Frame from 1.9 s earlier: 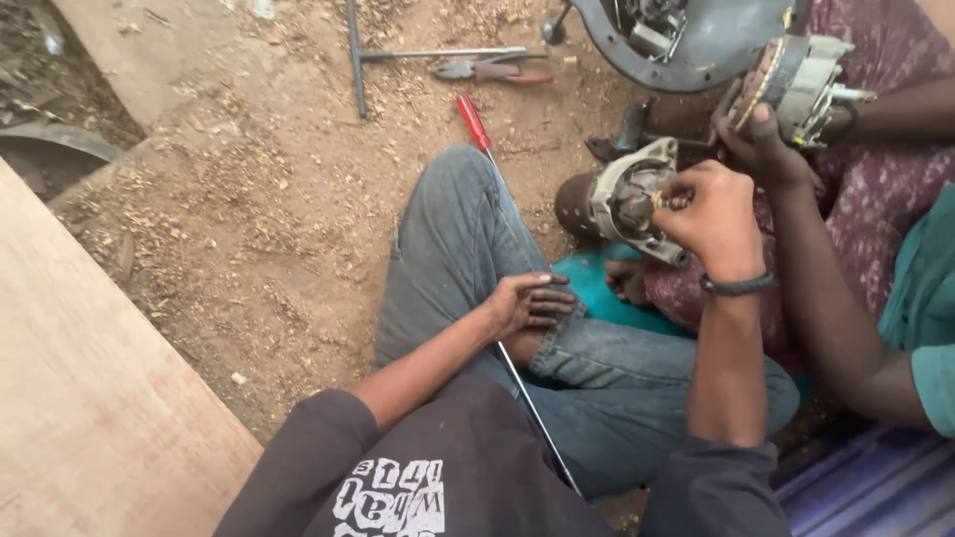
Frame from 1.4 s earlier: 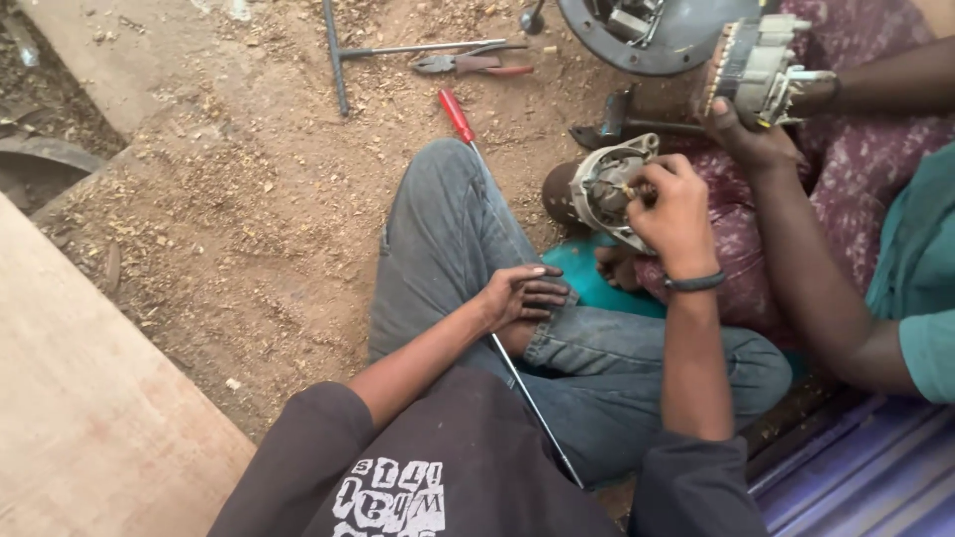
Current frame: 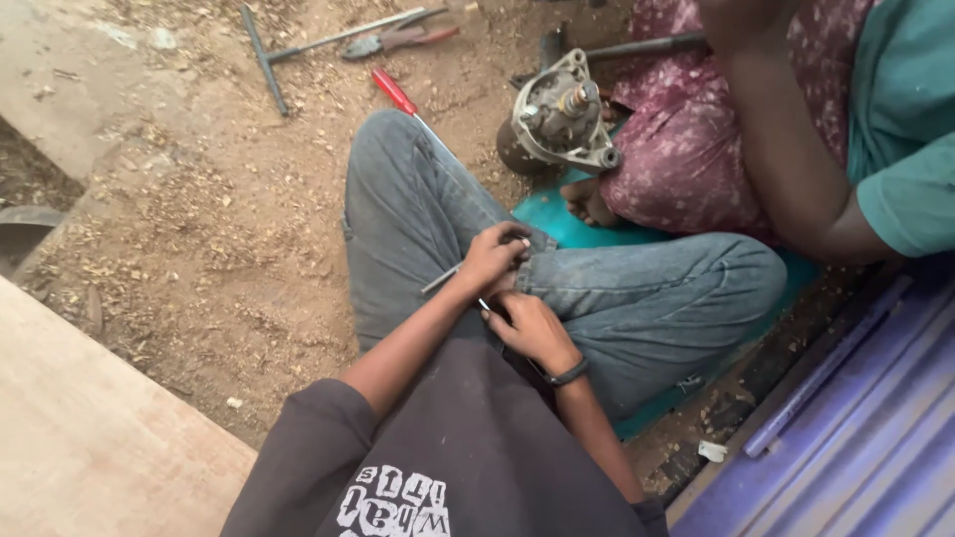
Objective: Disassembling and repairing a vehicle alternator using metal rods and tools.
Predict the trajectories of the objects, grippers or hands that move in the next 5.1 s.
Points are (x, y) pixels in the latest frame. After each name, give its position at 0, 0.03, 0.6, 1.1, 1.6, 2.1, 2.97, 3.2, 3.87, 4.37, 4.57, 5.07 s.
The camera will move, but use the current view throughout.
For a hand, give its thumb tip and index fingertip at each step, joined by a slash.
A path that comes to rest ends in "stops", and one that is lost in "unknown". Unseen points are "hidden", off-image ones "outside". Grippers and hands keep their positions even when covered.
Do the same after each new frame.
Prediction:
silver T-handle socket wrench: (500, 321) (499, 319) (503, 316) (512, 321) (500, 326) (506, 309) (508, 304) (505, 302) (505, 296) (503, 293) (524, 294) (583, 330)
left hand: (526, 240)/(529, 230) (525, 238)/(529, 229) (528, 241)/(533, 229) (527, 241)/(534, 230) (525, 241)/(528, 231) (526, 242)/(533, 232) (529, 232)/(531, 224) (530, 230)/(529, 218) (368, 273)/(353, 254) (274, 331)/(216, 356) (307, 291)/(256, 295) (562, 117)/(557, 74)
right hand: (487, 309)/(490, 301) (487, 310)/(490, 302) (487, 308)/(491, 297) (492, 311)/(496, 298) (486, 317)/(495, 309) (641, 71)/(643, 91) (503, 298)/(503, 284) (500, 299)/(500, 283) (495, 294)/(497, 279) (498, 295)/(500, 284) (517, 292)/(521, 284) (567, 322)/(570, 315)

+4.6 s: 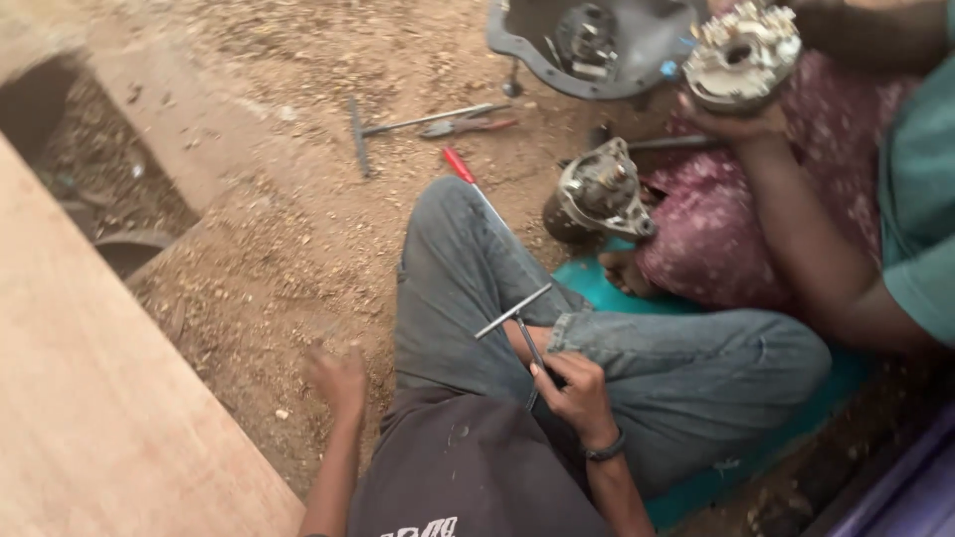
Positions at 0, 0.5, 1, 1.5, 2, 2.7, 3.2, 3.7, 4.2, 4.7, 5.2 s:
silver T-handle socket wrench: (540, 365) (596, 410) (559, 430) stops
left hand: (356, 344)/(314, 341) (589, 215)/(586, 180) (604, 203)/(614, 175) (596, 201)/(608, 175) (595, 225)/(610, 185) (539, 273)/(547, 255) (540, 289)/(545, 276) stops
right hand: (536, 364)/(541, 357) (582, 401)/(587, 395) (606, 284)/(609, 279) (590, 236)/(590, 222) (623, 194)/(623, 195) (550, 280)/(552, 276) (540, 298)/(547, 297) (550, 303)/(564, 301) (546, 303)/(551, 303) stops

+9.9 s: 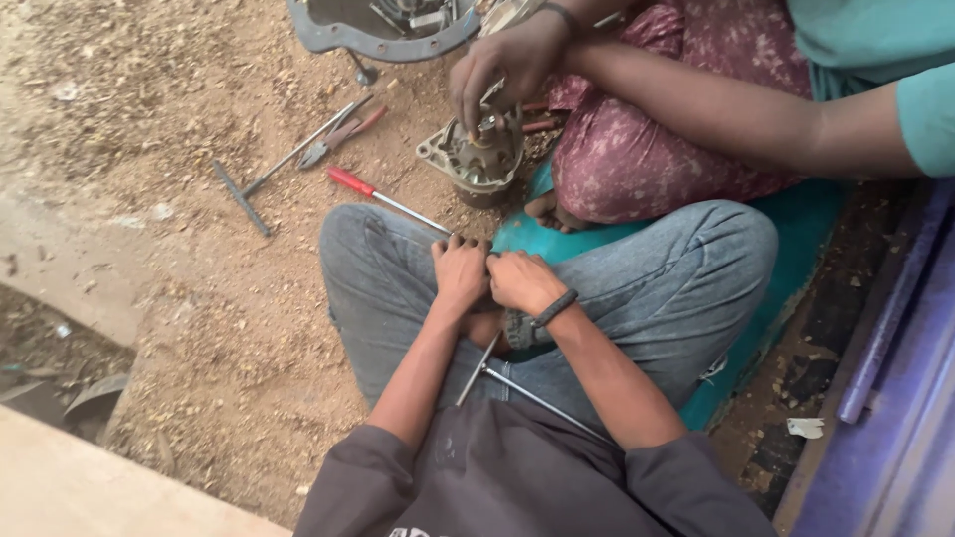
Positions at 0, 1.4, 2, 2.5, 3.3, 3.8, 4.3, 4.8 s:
silver T-handle socket wrench: (543, 404) (534, 398) (538, 398) (545, 367) (539, 333) (516, 300) (576, 190) (567, 167)
left hand: (492, 267)/(487, 253) (535, 278)/(531, 269) (535, 272)/(533, 257) (523, 247)/(534, 248) (467, 231)/(524, 221) (432, 212)/(470, 205) (460, 211)/(437, 189) (486, 222)/(457, 186)
right hand: (496, 278)/(495, 273) (514, 320)/(511, 299) (488, 370)/(502, 354) (506, 316)/(498, 302) (512, 305)/(541, 256) (497, 307)/(503, 295) (535, 186)/(541, 180) (517, 174)/(524, 169)

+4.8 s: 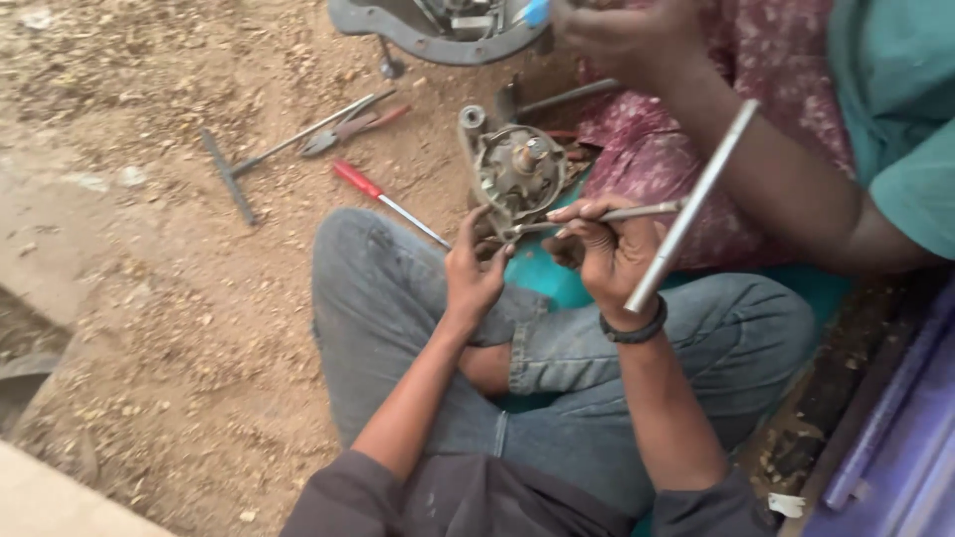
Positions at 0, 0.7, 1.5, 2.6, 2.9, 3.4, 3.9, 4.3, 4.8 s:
silver T-handle socket wrench: (627, 213) (584, 188) (576, 207) (676, 130) (685, 159) (679, 156) (661, 188) (639, 212) (669, 251)
left hand: (510, 245)/(488, 203) (518, 244)/(513, 215) (546, 255)/(540, 212) (546, 261)/(536, 228) (547, 261)/(538, 233) (548, 265)/(537, 243) (532, 251)/(527, 247) (529, 247)/(527, 247) (533, 249)/(531, 240)
right hand: (578, 213)/(586, 208) (543, 205)/(553, 194) (567, 196)/(587, 188) (614, 155)/(651, 137) (616, 159)/(644, 154) (628, 170)/(644, 148) (594, 188)/(618, 182) (598, 211)/(619, 182) (586, 208)/(610, 173)

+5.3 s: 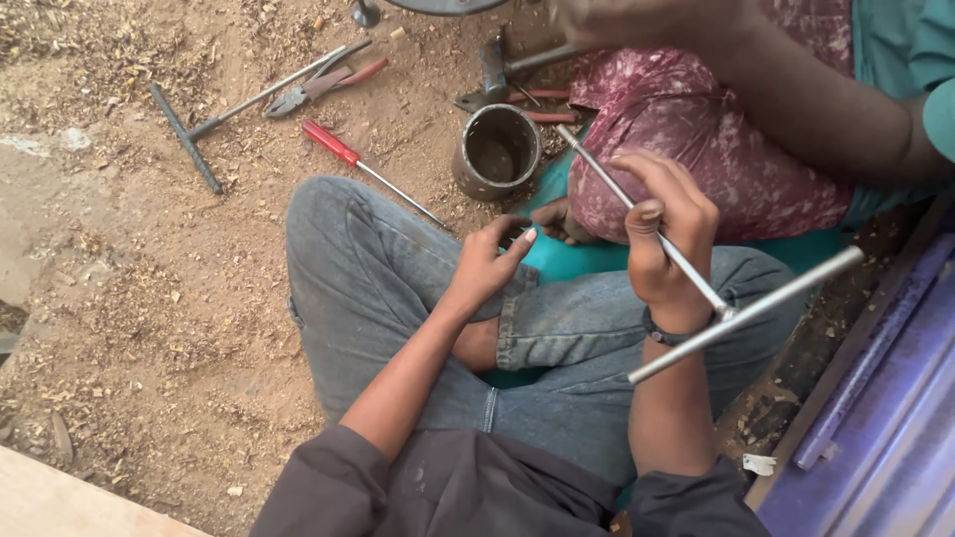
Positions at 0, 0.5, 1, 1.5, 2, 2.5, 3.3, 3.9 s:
silver T-handle socket wrench: (664, 245) (616, 232) (606, 231) (581, 240) (567, 247) (557, 253) (545, 274) (553, 253)
left hand: (534, 234)/(526, 222) (537, 240)/(530, 226) (526, 244)/(509, 230) (529, 243)/(516, 227) (525, 245)/(513, 230) (519, 247)/(517, 232) (520, 245)/(519, 223) (521, 251)/(534, 239)
right hand: (636, 200)/(618, 163) (573, 194)/(566, 208) (558, 200)/(551, 208) (527, 215)/(546, 224) (518, 221)/(558, 234) (521, 232)/(550, 237) (512, 257)/(535, 251) (524, 255)/(526, 246)

